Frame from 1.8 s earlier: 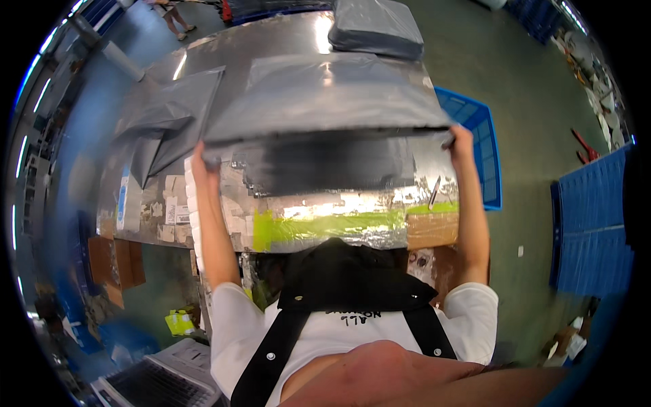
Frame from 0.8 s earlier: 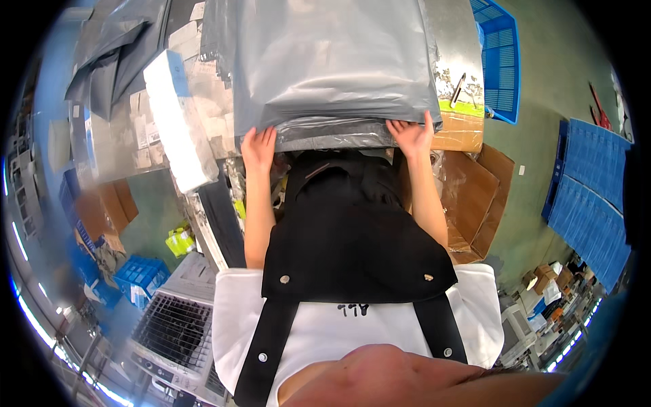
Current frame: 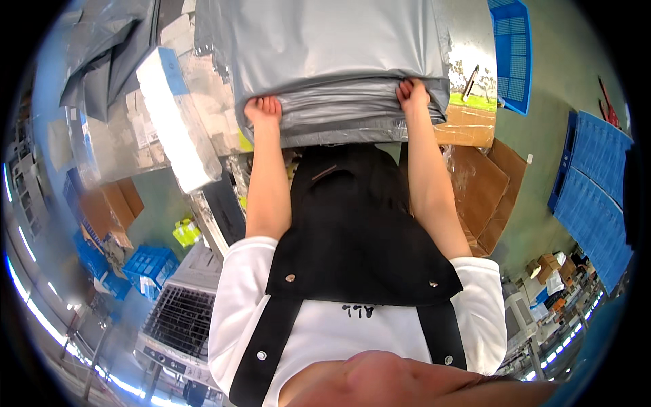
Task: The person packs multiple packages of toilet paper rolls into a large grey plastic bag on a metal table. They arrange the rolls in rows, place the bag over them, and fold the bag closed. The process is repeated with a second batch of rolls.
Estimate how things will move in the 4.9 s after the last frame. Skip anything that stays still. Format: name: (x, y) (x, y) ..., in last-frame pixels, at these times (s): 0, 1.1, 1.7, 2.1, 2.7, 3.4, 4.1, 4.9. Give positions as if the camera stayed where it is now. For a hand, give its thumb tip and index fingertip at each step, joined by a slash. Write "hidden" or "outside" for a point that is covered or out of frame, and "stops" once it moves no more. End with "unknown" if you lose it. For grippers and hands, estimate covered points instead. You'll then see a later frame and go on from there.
filled grey plastic bag: (336, 46) (338, 64) (332, 59) (328, 63) (333, 52) (337, 56) (336, 48) (357, 12)
left hand: (256, 99)/(261, 96) (239, 132)/(236, 135) (225, 137)/(226, 140) (219, 141)/(214, 138) (216, 121)/(235, 97) (236, 139)/(236, 133) (231, 83)/(234, 77) (240, 84)/(250, 83)
right hand: (410, 79)/(411, 81) (342, 153)/(340, 148) (458, 204)/(456, 201) (464, 172)/(459, 165) (456, 103)/(437, 86) (455, 115)/(453, 112) (431, 56)/(428, 49) (468, 69)/(458, 71)

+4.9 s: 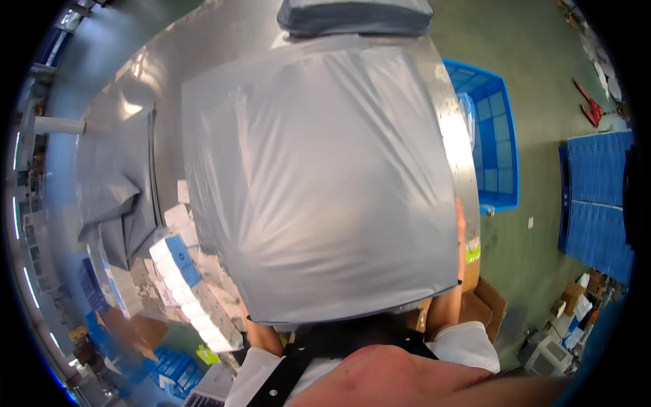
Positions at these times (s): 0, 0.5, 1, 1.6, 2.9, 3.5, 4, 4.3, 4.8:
filled grey plastic bag: (341, 188) outside outside stops
blue and white toilet paper pack: (195, 290) (195, 290) (195, 290) (193, 280) (372, 227) (374, 227) (395, 233) (399, 238) (397, 242)
blue and white toilet paper pack: hidden hidden hidden outside (240, 379) (218, 351) (227, 343) (247, 324) (276, 300)
left hand: (247, 272)/(255, 268) outside (210, 202)/(206, 198) (219, 303)/(187, 301) (260, 371)/(229, 369) (241, 338)/(208, 331) (249, 329)/(217, 324) (270, 320)/(238, 315) (297, 309)/(273, 298)
right hand: (448, 236)/(440, 234) outside (483, 138)/(469, 143) (360, 247)/(362, 241) (349, 226)/(393, 206) (372, 231)/(402, 214) (405, 247)/(406, 237) (405, 255)/(403, 243) (403, 262)/(410, 249)

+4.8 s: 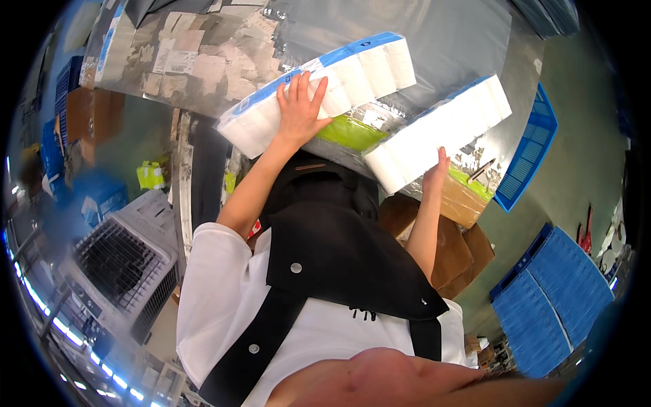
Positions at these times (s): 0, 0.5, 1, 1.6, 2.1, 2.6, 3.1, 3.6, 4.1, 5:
blue and white toilet paper pack: (439, 132) (440, 134) (440, 134) (441, 129) (436, 126) (422, 106) (429, 90) (429, 90) (429, 90) (429, 97)
blue and white toilet paper pack: (317, 92) (316, 91) (324, 100) (342, 112) (338, 100) (378, 83) (378, 83) (378, 83) (378, 83) (387, 81)
flat empty grey plastic bag: (417, 36) (417, 36) (417, 36) (417, 36) (417, 36) (417, 36) (417, 36) (402, 10) (415, 8) outside
left hand: (328, 117)/(326, 80) (285, 75)/(300, 59) (273, 78)/(286, 60) (303, 106)/(302, 99) (305, 125)/(294, 85) (334, 83)/(335, 79) (333, 2)/(329, 1) outside outside (390, 75)/(389, 55)
right hand: (441, 148)/(444, 148) (442, 148)/(443, 145) (443, 147)/(443, 145) (444, 145)/(443, 141) (437, 143)/(459, 149) (425, 117)/(449, 123) (483, 77)/(488, 79) (494, 53)/(496, 58) (517, 37)/(518, 42) (445, 100)/(435, 90)

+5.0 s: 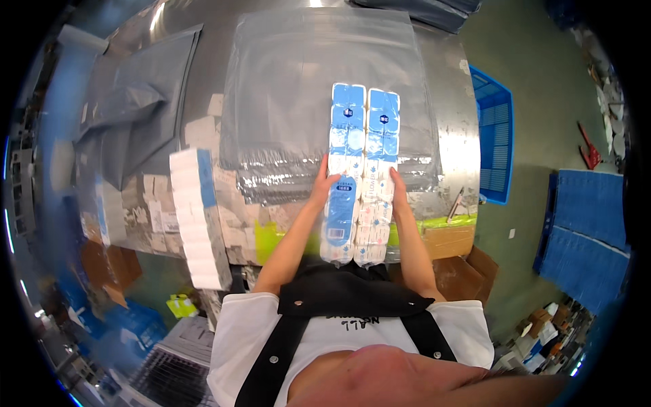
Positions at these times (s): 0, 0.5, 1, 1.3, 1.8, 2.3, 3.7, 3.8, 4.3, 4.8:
blue and white toilet paper pack: (379, 175) (397, 192) (401, 185) (399, 183) stops
blue and white toilet paper pack: (344, 171) (368, 183) (374, 172) (370, 169) (368, 178) (363, 175) stops
blue and white toilet paper pack: (199, 219) (199, 219) (197, 213) (203, 211) (327, 205) stops
left hand: (340, 177)/(332, 156) (313, 192)/(306, 182) (220, 230)/(187, 220) (217, 222)/(191, 209) (322, 240)/(311, 216) (322, 234)/(308, 216) (321, 232)/(309, 216) unknown
right hand: (393, 170)/(382, 164) (411, 192)/(401, 188) (412, 201)/(402, 198) (407, 205)/(399, 202) (404, 218)/(398, 215) stops

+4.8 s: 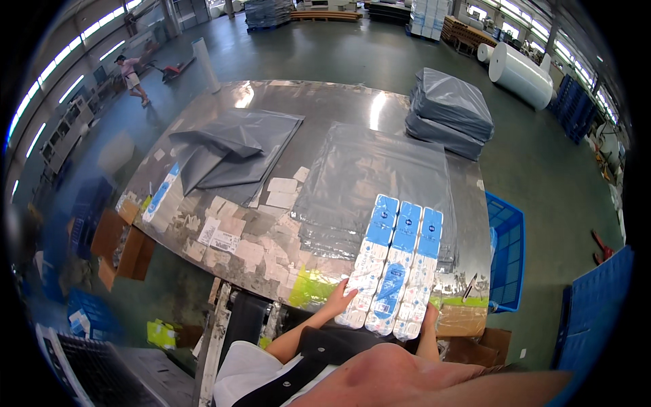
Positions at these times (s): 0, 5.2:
left hand: (356, 291)/(348, 279) (311, 252)/(318, 254)

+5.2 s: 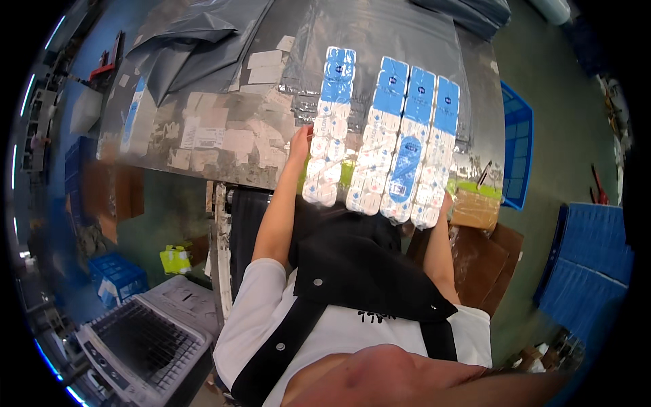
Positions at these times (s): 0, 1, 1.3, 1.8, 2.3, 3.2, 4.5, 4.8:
blue and white toilet paper pack: hidden (433, 153) (433, 153) (432, 152) (434, 155) (440, 152) (446, 141) (446, 134)
blue and white toilet paper pack: hidden (403, 147) (403, 147) (402, 145) (404, 146) (410, 144) (416, 143) (415, 136)
blue and white toilet paper pack: hidden (370, 139) (370, 138) (369, 137) (371, 137) (379, 137) (390, 136) (388, 130)
blue and white toilet paper pack: (330, 124) (332, 126) (334, 127) (334, 125) (346, 125) (350, 130) (356, 128) (354, 126)
left hand: (307, 128)/(315, 129) (308, 133)/(298, 133) (296, 134)/(294, 134) (304, 146)/(306, 149) (322, 168)/(311, 156) (342, 175)/(326, 157) (342, 161)/(335, 157) (332, 158)/(328, 156)

